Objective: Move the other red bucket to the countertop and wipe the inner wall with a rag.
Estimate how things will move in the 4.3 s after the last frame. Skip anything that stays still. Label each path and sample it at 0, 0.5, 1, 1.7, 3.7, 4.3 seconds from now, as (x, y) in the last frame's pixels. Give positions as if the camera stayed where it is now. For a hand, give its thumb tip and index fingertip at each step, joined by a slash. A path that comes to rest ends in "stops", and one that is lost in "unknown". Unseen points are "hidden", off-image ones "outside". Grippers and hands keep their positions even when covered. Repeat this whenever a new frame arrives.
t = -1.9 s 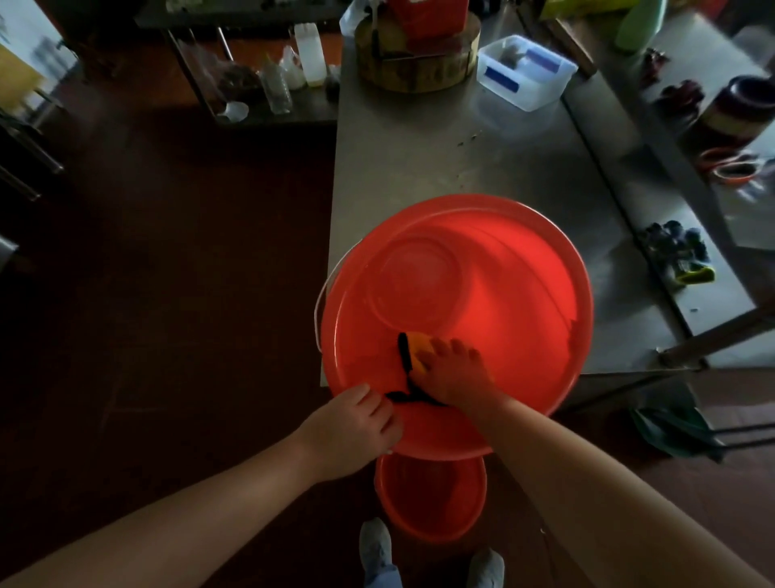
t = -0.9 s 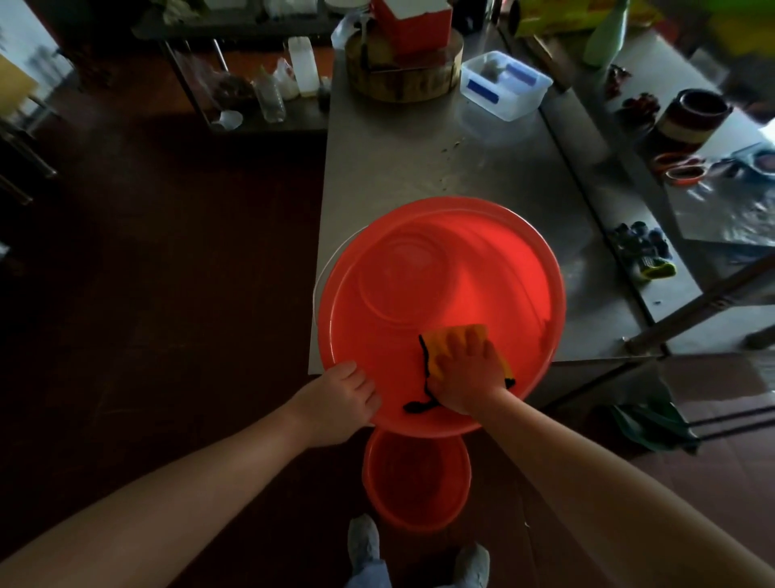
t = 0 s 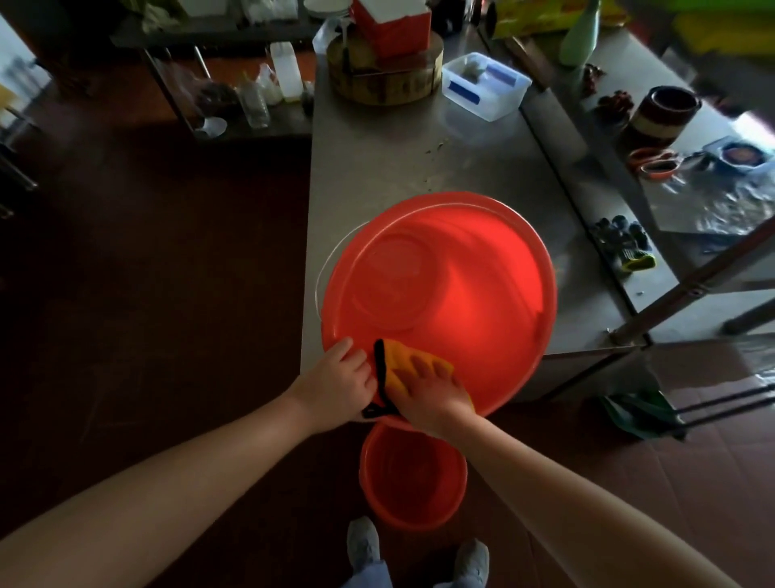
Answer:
large red bucket with wire handle: (437, 307) (426, 292) (420, 299) (423, 301) (409, 307) (438, 285)
yellow rag with black trim: (407, 370) (419, 362) (390, 338) (416, 376) (417, 338) (428, 366)
left hand: (371, 394)/(353, 377) (378, 388)/(354, 370) (378, 414)/(354, 395) (377, 419)/(354, 389) (326, 419)/(309, 385) (334, 329)/(324, 324)
right hand: (389, 386)/(395, 365) (401, 378)/(409, 358) (374, 354)/(379, 343) (408, 407)/(407, 385) (399, 349)/(409, 333) (448, 421)/(428, 364)

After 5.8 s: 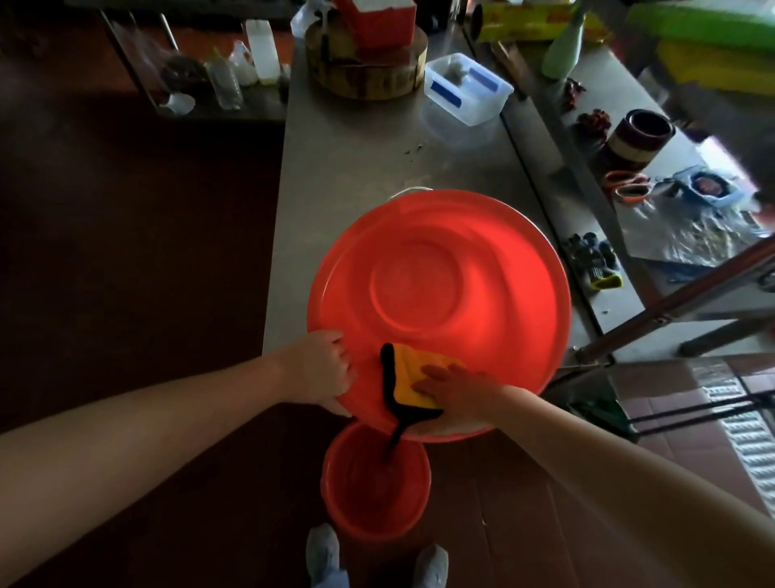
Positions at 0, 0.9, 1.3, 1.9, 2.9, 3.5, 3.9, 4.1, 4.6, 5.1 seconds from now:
large red bucket with wire handle: (440, 312) (448, 329) (450, 332) (442, 322) (458, 344) (460, 336) (456, 340) (460, 344) (443, 326) (452, 336)
yellow rag with black trim: (415, 378) (413, 365) (451, 340) (465, 333) (430, 403) (464, 403) (432, 387) (419, 359) (428, 383) (437, 385)
left hand: (357, 413)/(333, 367) (376, 455)/(353, 407) (370, 451)/(351, 406) (384, 450)/(356, 403) (360, 431)/(342, 421) (390, 457)/(375, 415) (372, 451)/(352, 422) (371, 441)/(352, 430) (370, 419)/(354, 408) (375, 446)/(355, 408)
right hand: (408, 433)/(414, 382) (381, 381)/(393, 362) (432, 368)/(436, 346) (451, 369)/(454, 346) (396, 426)/(407, 399) (434, 436)/(440, 402) (409, 410)/(413, 381) (400, 376)/(406, 356) (408, 412)/(410, 387) (419, 411)/(421, 384)

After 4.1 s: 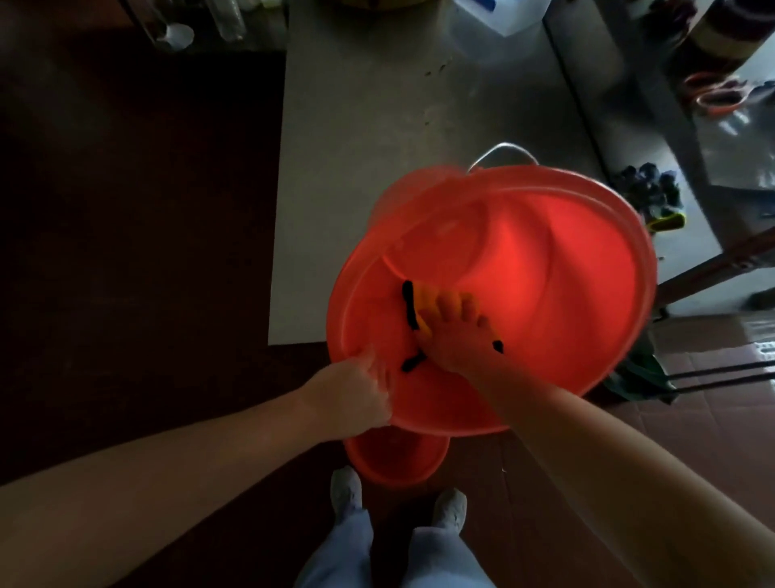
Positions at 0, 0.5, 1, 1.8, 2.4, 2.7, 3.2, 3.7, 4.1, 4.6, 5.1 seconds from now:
large red bucket with wire handle: (487, 295) (467, 274) (478, 286) (486, 275) (478, 277) (463, 282) (465, 269) (462, 258) (479, 263) (477, 272) (478, 255)
yellow rag with black trim: (438, 312) (449, 339) (459, 341) (495, 340) (451, 304) (453, 318) (455, 368) (437, 359) (472, 355) (467, 348) (451, 329)
left hand: (384, 401)/(363, 389) (381, 379)/(364, 366) (387, 407)/(365, 366) (389, 381)/(370, 351) (355, 375)/(336, 359) (356, 383)/(339, 355) (317, 310)/(310, 285) (385, 403)/(377, 350) (349, 331)/(357, 316) (353, 358)/(344, 329) (378, 356)/(369, 348)
right hand: (417, 331)/(424, 309) (425, 371)/(427, 343) (438, 369)/(440, 339) (471, 374)/(473, 351) (430, 328)/(439, 308) (429, 345)/(438, 328) (471, 436)/(454, 361) (451, 414)/(437, 351) (470, 428)/(476, 355) (477, 419)/(462, 360) (420, 349)/(436, 335)

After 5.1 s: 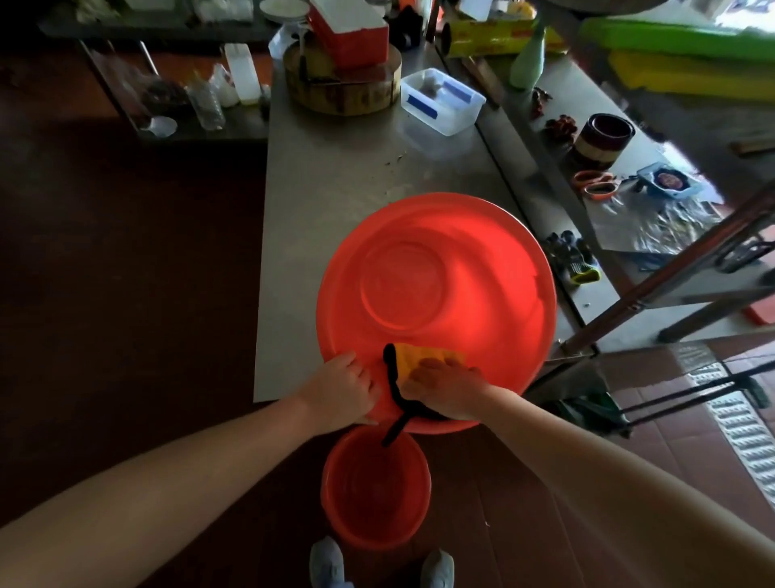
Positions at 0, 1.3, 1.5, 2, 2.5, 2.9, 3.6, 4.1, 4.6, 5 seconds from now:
large red bucket with wire handle: (436, 309) (447, 310) (454, 317) (454, 314) (453, 315) (456, 313) (442, 309) (456, 307) (449, 306) (448, 307)
yellow rag with black trim: (420, 371) (460, 332) (430, 360) (475, 353) (472, 372) (432, 385) (420, 363) (413, 335) (428, 376) (425, 370)
left hand: (360, 399)/(352, 392) (373, 408)/(361, 397) (360, 403)/(355, 401) (359, 405)/(358, 402) (357, 402)/(356, 401) (383, 386)/(381, 386) (352, 399)/(347, 393) (367, 382)/(362, 392) (346, 386)/(344, 386) (354, 383)/(348, 390)
right hand: (395, 389)/(408, 379) (450, 364)/(455, 348) (409, 377)/(415, 358) (459, 386)/(459, 366) (457, 406)/(457, 377) (409, 413)/(416, 385) (402, 383)/(407, 365) (395, 348)/(401, 334) (418, 405)/(415, 384) (415, 388)/(410, 369)

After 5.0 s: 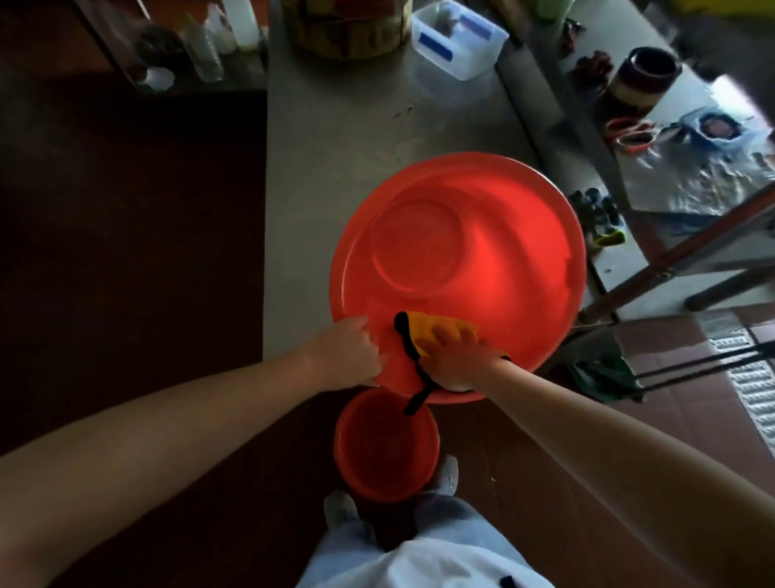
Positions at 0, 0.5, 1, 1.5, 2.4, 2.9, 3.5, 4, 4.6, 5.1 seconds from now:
large red bucket with wire handle: (458, 275) (457, 263) (447, 255) (423, 266) (423, 263) (445, 281) (457, 265) (424, 254) (452, 258) (441, 264)
yellow rag with black trim: (434, 339) (428, 304) (434, 333) (415, 353) (437, 335) (414, 322) (439, 301) (428, 300) (420, 303) (465, 280)
left hand: (360, 353)/(354, 361) (385, 370)/(369, 359) (346, 318)/(337, 320) (318, 339)/(321, 321) (392, 382)/(380, 347) (359, 377)/(354, 366) (352, 334)/(344, 342) (376, 389)/(345, 340) (394, 391)/(357, 359) (397, 394)/(363, 360)
right hand: (423, 358)/(418, 338) (415, 322)/(414, 308) (437, 355)/(427, 338) (441, 396)/(415, 347) (456, 386)/(441, 337) (396, 354)/(394, 327) (409, 324)/(422, 298) (413, 319)/(419, 309) (398, 324)/(408, 314) (460, 310)/(465, 298)

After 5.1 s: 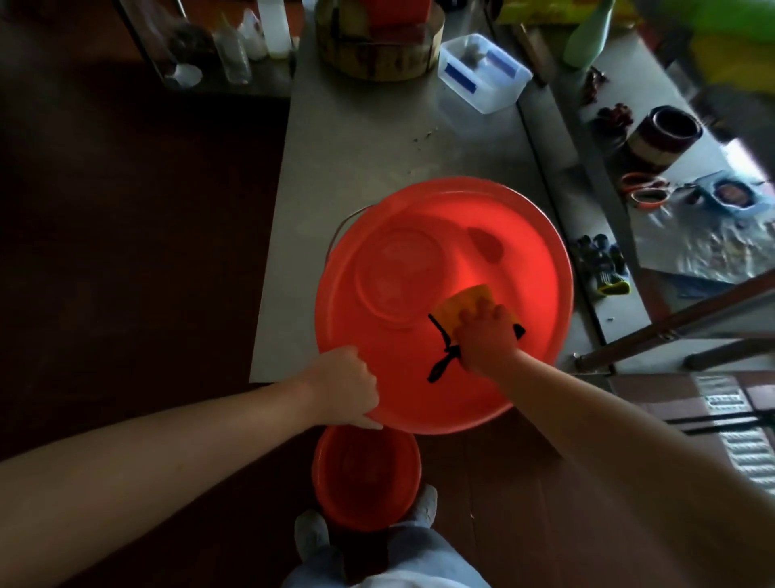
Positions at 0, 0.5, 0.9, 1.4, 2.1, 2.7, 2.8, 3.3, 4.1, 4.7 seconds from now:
large red bucket with wire handle: (443, 302) (453, 314) (458, 323) (446, 316) (464, 327) (453, 318) (450, 315) (462, 311) (442, 290) (434, 296)
yellow rag with black trim: (466, 318) (434, 360) (452, 371) (452, 379) (424, 337) (423, 382) (424, 387) (425, 345) (423, 361) (410, 370)
left hand: (383, 433)/(353, 392) (381, 434)/(351, 395) (377, 434)/(355, 393) (379, 434)/(350, 393) (359, 431)/(337, 413) (367, 425)/(342, 389) (368, 427)/(341, 387) (374, 430)/(343, 397) (344, 370)/(322, 339) (354, 401)/(350, 361)
right hand: (458, 348)/(464, 335) (444, 389)/(434, 370) (448, 408)/(443, 385) (450, 419)/(444, 391) (419, 362)/(411, 345) (410, 426)/(411, 389) (411, 434)/(413, 395) (424, 372)/(415, 351) (429, 392)/(425, 364) (432, 431)/(419, 379)

